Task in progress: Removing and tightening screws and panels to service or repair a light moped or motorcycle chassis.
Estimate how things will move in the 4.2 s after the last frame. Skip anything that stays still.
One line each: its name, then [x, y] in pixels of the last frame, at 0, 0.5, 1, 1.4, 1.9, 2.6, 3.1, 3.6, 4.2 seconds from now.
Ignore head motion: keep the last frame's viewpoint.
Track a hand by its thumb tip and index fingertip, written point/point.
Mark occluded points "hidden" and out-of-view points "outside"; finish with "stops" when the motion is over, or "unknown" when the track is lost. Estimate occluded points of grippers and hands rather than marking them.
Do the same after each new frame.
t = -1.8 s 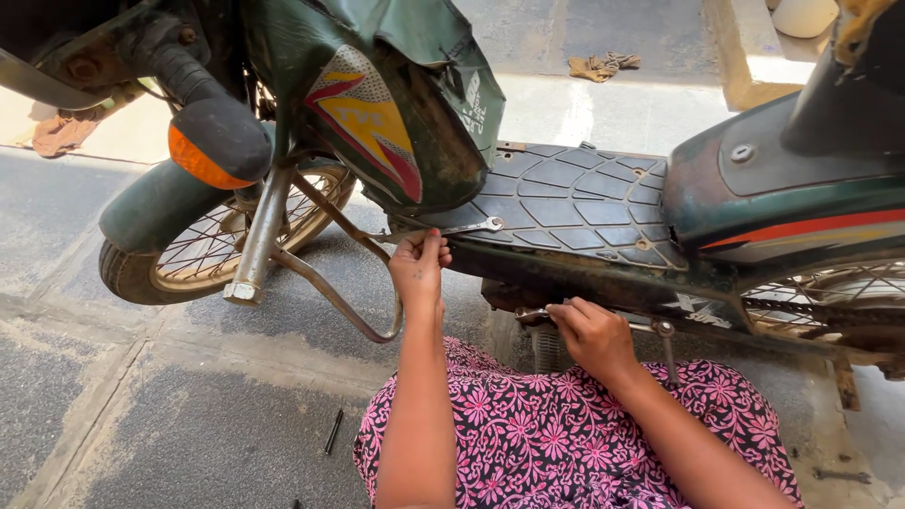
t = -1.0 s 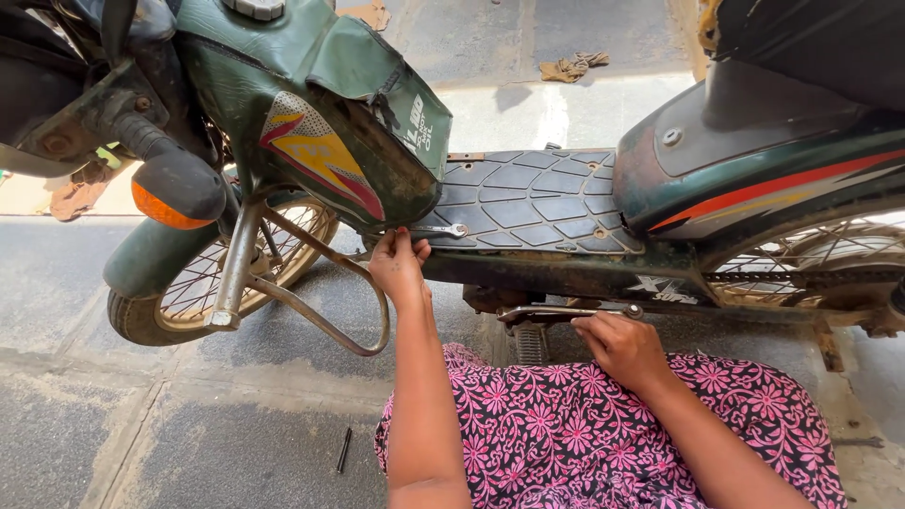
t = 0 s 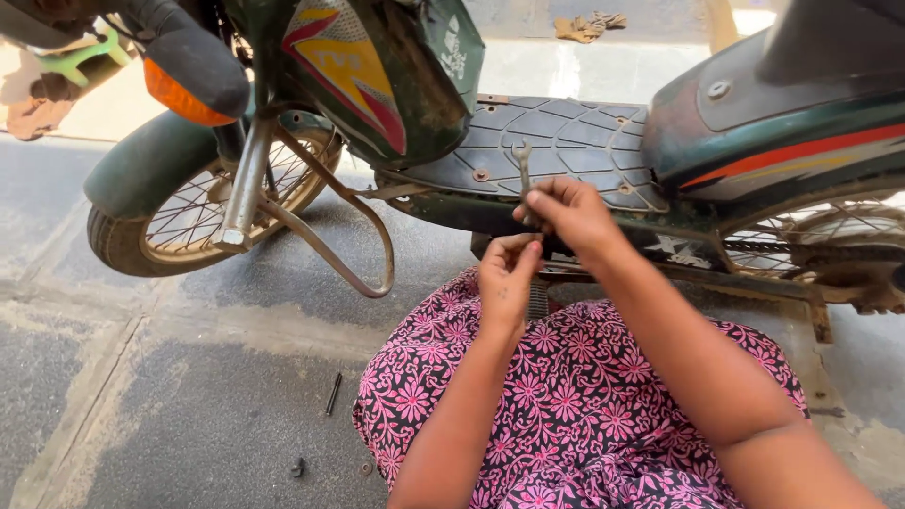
silver open-ended spanner: [525, 178] [526, 173] [521, 168] [525, 171] [522, 176] [482, 212] [465, 197] [464, 180] [461, 177]
left hand: [534, 245]/[530, 239] [498, 251]/[497, 243] [505, 253]/[506, 245] [502, 254]/[504, 246] [499, 253]/[500, 245] [476, 243]/[474, 232] [446, 218]/[444, 210] [433, 173]/[431, 176] [447, 171]/[446, 169]
right hand: [533, 198]/[525, 198] [539, 165]/[535, 166] [537, 173]/[529, 160] [556, 168]/[542, 156] [552, 170]/[544, 159] [480, 247]/[494, 234] [458, 223]/[465, 212] [537, 225]/[539, 216] [556, 194]/[558, 186]

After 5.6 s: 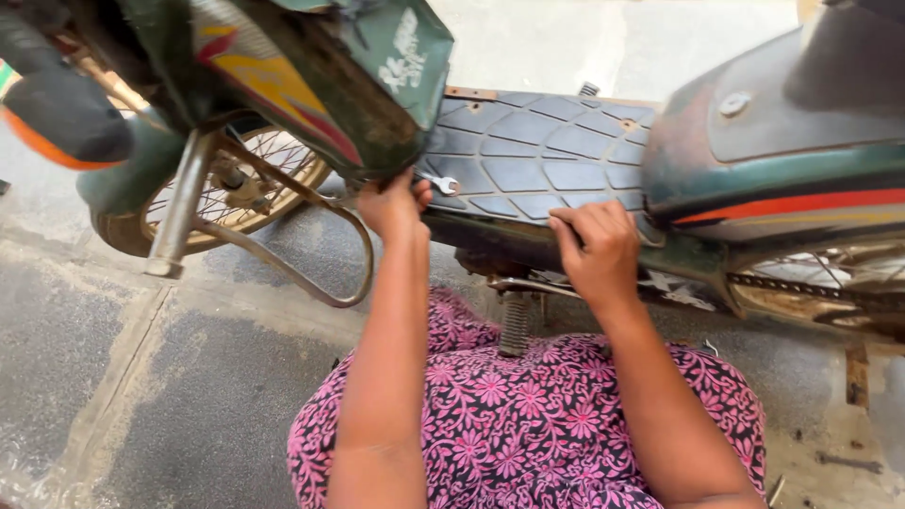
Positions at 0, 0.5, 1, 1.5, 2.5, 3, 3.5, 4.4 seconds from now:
silver open-ended spanner: [428, 177] [418, 205] [456, 271] [505, 170] [458, 208] [506, 172] [480, 169] [491, 176]
left hand: [409, 167]/[395, 165] [390, 182]/[378, 180] [422, 260]/[420, 255] [460, 286]/[456, 271] [435, 271]/[435, 262] stops
right hand: [548, 224]/[553, 219] [544, 221]/[548, 216] [473, 280]/[468, 281] [493, 168]/[492, 167] [456, 224]/[456, 205] [513, 179]/[509, 167] [489, 177]/[472, 170] [495, 194]/[480, 181]

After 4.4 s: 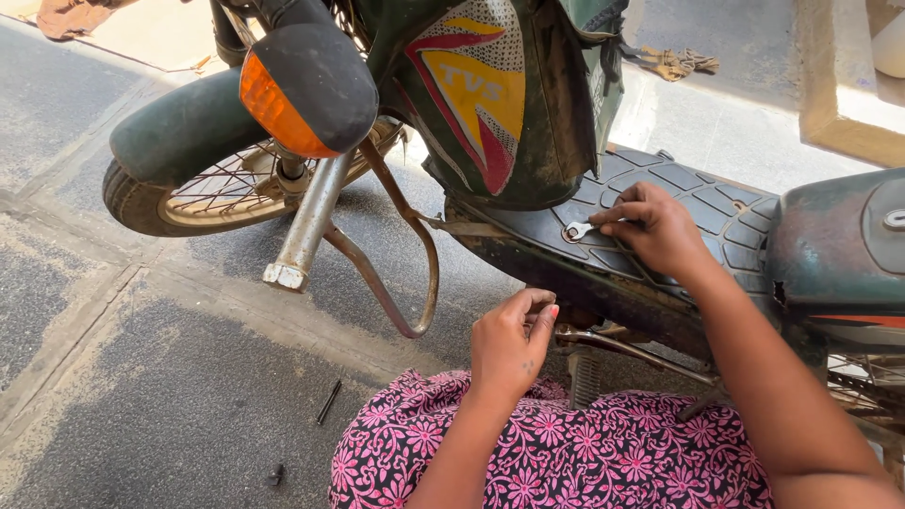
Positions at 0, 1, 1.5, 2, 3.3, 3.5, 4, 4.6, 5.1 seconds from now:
silver open-ended spanner: [605, 222] [605, 249] [559, 260] [548, 256] [603, 220] [602, 218] [605, 224] [614, 238] [588, 260]
left hand: [555, 308]/[551, 298] [553, 303]/[549, 293] [532, 293]/[533, 280] [511, 280]/[527, 274] [549, 298]/[551, 293] [549, 297]/[550, 291] [545, 294]/[547, 287] stops
right hand: [603, 240]/[591, 224] [633, 275]/[618, 250] [551, 301]/[543, 278] [531, 290]/[527, 270] [636, 204]/[625, 201] [629, 212]/[623, 197] [631, 230]/[629, 213] [657, 249]/[648, 234] [602, 299]/[608, 286]

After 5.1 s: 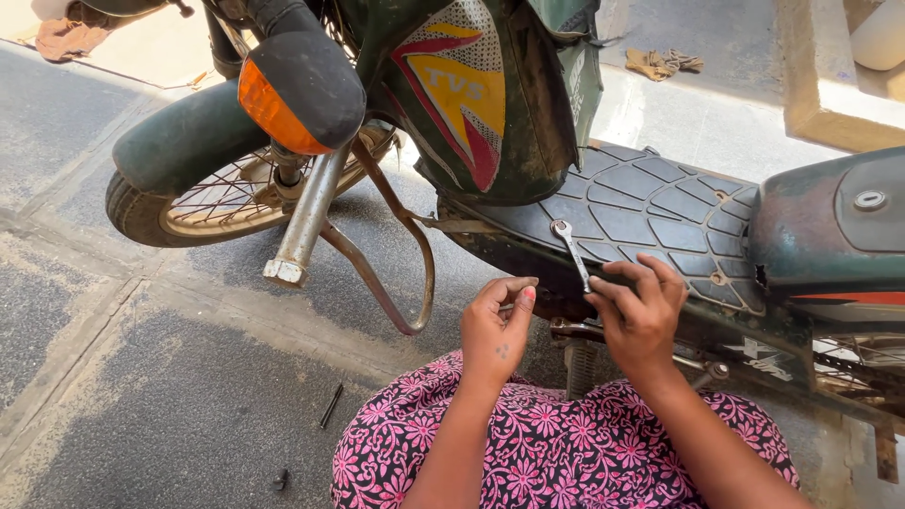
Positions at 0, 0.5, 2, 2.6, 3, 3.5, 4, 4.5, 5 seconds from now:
silver open-ended spanner: [575, 257] hidden [620, 207] [595, 211] [597, 209] [597, 214] [597, 236] [571, 255] [585, 231]
left hand: [531, 288]/[533, 282] [508, 282]/[498, 260] [492, 272]/[485, 258] [498, 273]/[491, 259] [498, 273]/[493, 258] [497, 272]/[492, 259] [496, 272]/[491, 258] [491, 270]/[487, 256] [486, 270]/[481, 254]
right hand: [590, 294]/[596, 281] [506, 262]/[513, 238] [659, 200]/[651, 199] [616, 203]/[610, 201] [622, 217]/[615, 188] [628, 217]/[616, 197] [629, 263]/[632, 244] [584, 286]/[581, 281] [506, 234]/[510, 215]

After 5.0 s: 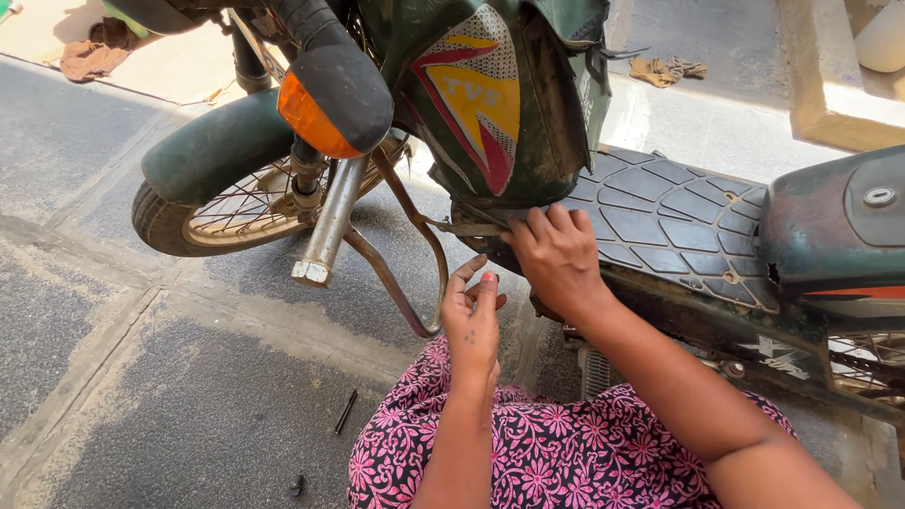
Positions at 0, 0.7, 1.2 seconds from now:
silver open-ended spanner: [588, 234] [604, 206] [608, 218]
right hand: [510, 238]/[514, 218] [655, 195]/[639, 194] [651, 212]/[637, 214]

